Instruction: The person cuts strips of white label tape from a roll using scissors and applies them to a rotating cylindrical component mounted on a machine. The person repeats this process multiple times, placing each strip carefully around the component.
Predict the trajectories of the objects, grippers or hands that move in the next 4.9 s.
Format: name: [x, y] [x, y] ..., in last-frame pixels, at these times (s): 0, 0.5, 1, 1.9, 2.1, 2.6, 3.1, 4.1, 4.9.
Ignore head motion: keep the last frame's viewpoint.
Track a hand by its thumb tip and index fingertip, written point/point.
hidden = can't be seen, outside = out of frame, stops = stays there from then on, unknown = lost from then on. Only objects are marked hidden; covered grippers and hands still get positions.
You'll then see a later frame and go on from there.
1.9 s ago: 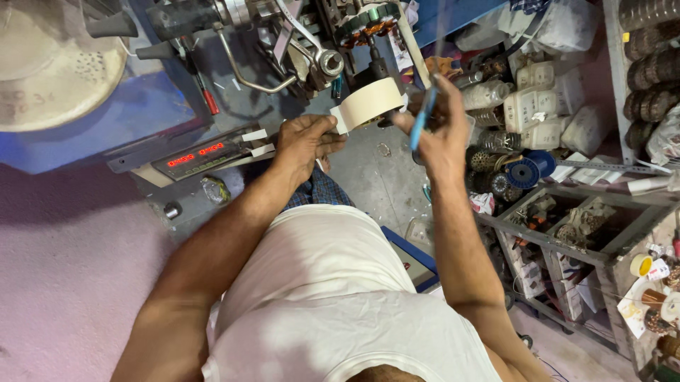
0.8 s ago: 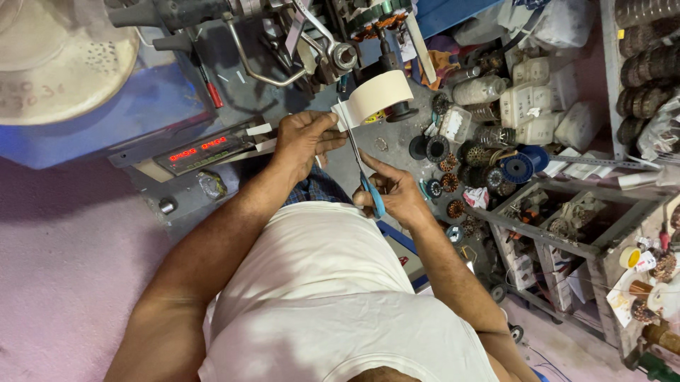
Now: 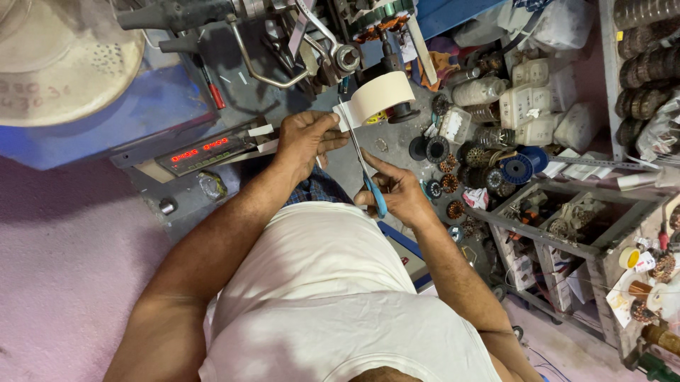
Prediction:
blue-handled scissors: [365, 176] [371, 189] [369, 183] [386, 171] [398, 163] [403, 160] [421, 189] [386, 195] [367, 174]
roll of white tape: [381, 94] [381, 112] [381, 112] [381, 112] [381, 112] [381, 112] [381, 112] [382, 99] [380, 99]
white tape strip: hidden [297, 145] hidden hidden hidden [271, 171] hidden hidden hidden
left hand: [335, 116]/[336, 122] [296, 151]/[290, 149] [275, 155]/[270, 146] [277, 170]/[268, 160] [278, 168]/[269, 164] [291, 178]/[278, 167] [335, 130]/[337, 132] [340, 115]/[340, 121] [339, 115]/[340, 120]
right hand: [357, 201]/[360, 153] [358, 218]/[359, 160] [358, 216]/[361, 160] [389, 206]/[376, 156] [404, 197]/[384, 149] [415, 190]/[388, 146] [436, 233]/[407, 172] [380, 228]/[382, 172] [358, 198]/[363, 150]

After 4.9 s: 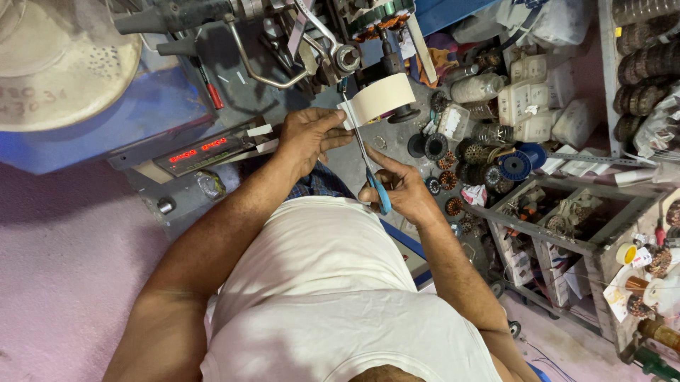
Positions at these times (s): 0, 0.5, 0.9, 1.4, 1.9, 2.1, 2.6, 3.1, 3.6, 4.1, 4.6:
blue-handled scissors: [369, 173] [371, 174] [370, 181] [392, 174] [391, 172] [409, 178] [430, 199] [417, 203] [399, 196] [381, 173] [380, 171]
roll of white tape: [382, 98] [370, 125] [370, 125] [370, 125] [370, 125] [370, 125] [370, 125] [408, 99] stops
white tape strip: hidden [334, 127] [289, 170] [284, 165] [278, 159] [276, 157] hidden hidden hidden hidden hidden
left hand: [340, 114]/[341, 119] [330, 127]/[330, 129] [289, 174]/[281, 177] [279, 170]/[268, 163] [285, 175]/[268, 168] [304, 181]/[279, 161] [358, 112]/[360, 123] [363, 108]/[363, 111] [360, 106]/[360, 111] [356, 108]/[355, 113] [357, 110]/[356, 115]
right hand: [360, 198]/[364, 149] [362, 204]/[367, 147] [369, 214]/[361, 160] [395, 205]/[374, 155] [402, 203]/[372, 158] [426, 213]/[391, 163] [439, 240]/[426, 182] [423, 243]/[412, 185] [396, 226]/[397, 176] [371, 192]/[378, 149] [370, 189]/[378, 146]

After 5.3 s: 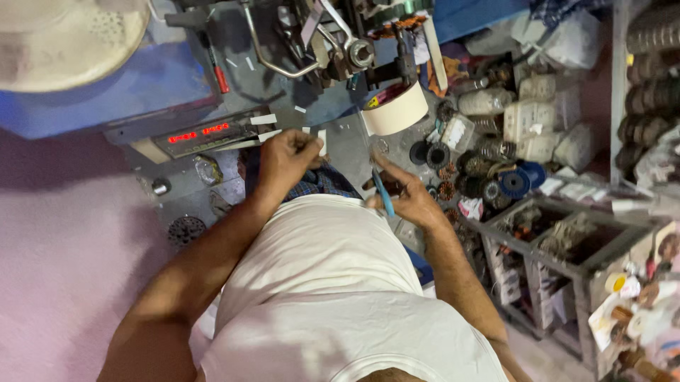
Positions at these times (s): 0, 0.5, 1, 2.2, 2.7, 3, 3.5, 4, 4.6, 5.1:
blue-handled scissors: [377, 178] [387, 179] [400, 173] [425, 197] [430, 192] [462, 124] [459, 136] [401, 190] [383, 170] [386, 170]
roll of white tape: [395, 110] [395, 110] [395, 110] [422, 101] [416, 93] [415, 95] [403, 92] stops
white tape strip: [322, 142] [280, 148] hidden hidden hidden hidden hidden hidden hidden hidden
left hand: [320, 141]/[318, 143] [296, 159]/[289, 153] [294, 165]/[282, 156] [373, 111]/[378, 116] [375, 107]/[382, 109] [376, 106]/[382, 110] [362, 107]/[366, 112] [359, 107]/[362, 114] stops
right hand: [367, 207]/[374, 154] [386, 211]/[375, 160] [406, 205]/[383, 158] [427, 229]/[420, 179] [426, 223]/[426, 172] [430, 141]/[482, 77] [429, 166]/[469, 106] [396, 219]/[397, 171] [375, 193]/[383, 147] [376, 194]/[384, 149]

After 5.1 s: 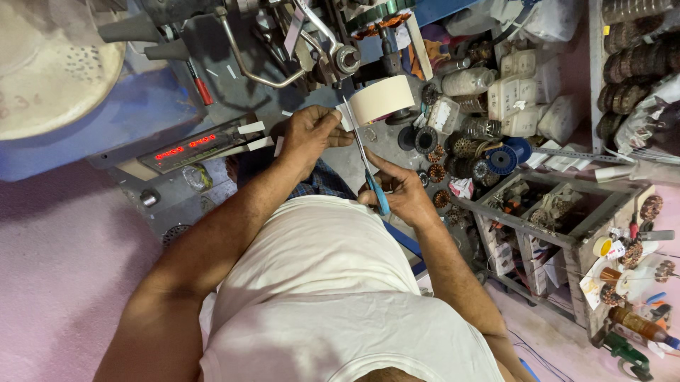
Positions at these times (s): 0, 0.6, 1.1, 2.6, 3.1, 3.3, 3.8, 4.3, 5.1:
blue-handled scissors: [369, 175] [357, 186] [272, 122] hidden hidden hidden [297, 102] stops
roll of white tape: [381, 99] [375, 88] [375, 88] [375, 88] [375, 88] [375, 88] [359, 82] [382, 116] [505, 82]
white tape strip: [344, 117] [305, 137] [237, 171] [414, 49] [407, 37] [385, 22] [361, 20] [414, 52] [442, 59]
left hand: [337, 113]/[339, 120] [294, 135]/[300, 138] [226, 173]/[232, 173] [401, 89]/[388, 61] [394, 36]/[383, 40] [370, 31]/[362, 34] [343, 28]/[337, 29] [402, 53]/[395, 49] [435, 60]/[431, 64]
right hand: [360, 201]/[365, 154] [352, 216]/[350, 162] [290, 152]/[272, 111] [436, 54]/[426, 55] [431, 38]/[434, 29] [418, 46]/[408, 11] [391, 101]/[384, 53] [408, 140]/[412, 94] [386, 160]/[374, 143]

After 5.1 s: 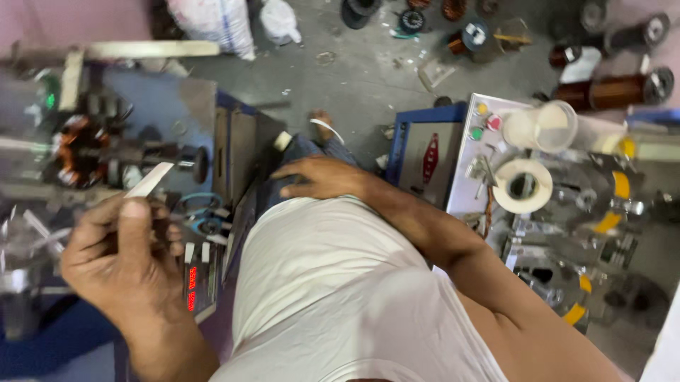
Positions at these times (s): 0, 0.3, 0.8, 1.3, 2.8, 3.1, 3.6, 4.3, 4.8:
white tape strip: [150, 179] [143, 191] [118, 211] [114, 205] [65, 126] [82, 107] [79, 149] [81, 144] [77, 142]
green copper-wound stator: [79, 151] [79, 151] [79, 151] [79, 151] [72, 144] [81, 137] [93, 132] stops
left hand: [133, 203]/[138, 206] [130, 212]/[133, 211] [108, 235]/[115, 235] [104, 232]/[113, 226] [72, 211]/outside [89, 196]/[23, 185] [65, 174]/[81, 173] [58, 162]/[81, 168] [66, 157]/[77, 165]
right hand: [283, 198]/[274, 179] [301, 185]/[295, 176] [313, 185]/[308, 176] [295, 169]/[285, 154] [90, 108]/[87, 104] [104, 95]/[101, 88] [119, 129]/[110, 121] [116, 129]/[109, 121] [101, 125]/[102, 120]

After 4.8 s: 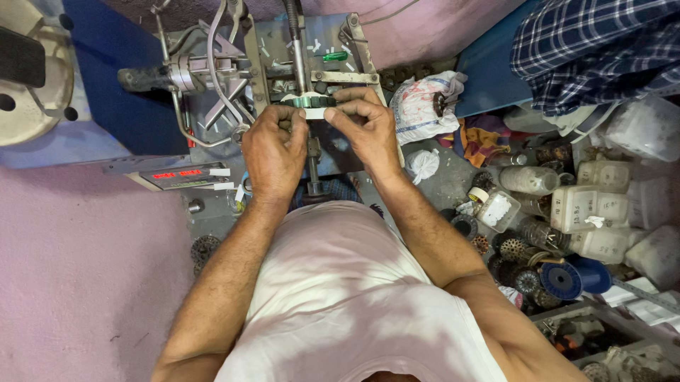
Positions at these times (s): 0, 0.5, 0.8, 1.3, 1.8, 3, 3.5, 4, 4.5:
left hand: [302, 112]/[295, 117] [302, 112]/[294, 118] [304, 111]/[284, 115] [294, 122]/[306, 109] [300, 129]/[308, 116] [299, 112]/[296, 91] [283, 111]/[274, 69] [217, 191]/[229, 198] [228, 177]/[227, 181]
right hand: [328, 116]/[330, 113] [329, 114]/[331, 113] [330, 113]/[342, 123] [321, 121]/[322, 111] [328, 118]/[322, 109] [328, 114]/[323, 105] [321, 108]/[326, 77] [327, 162]/[327, 153] [329, 174]/[330, 166]

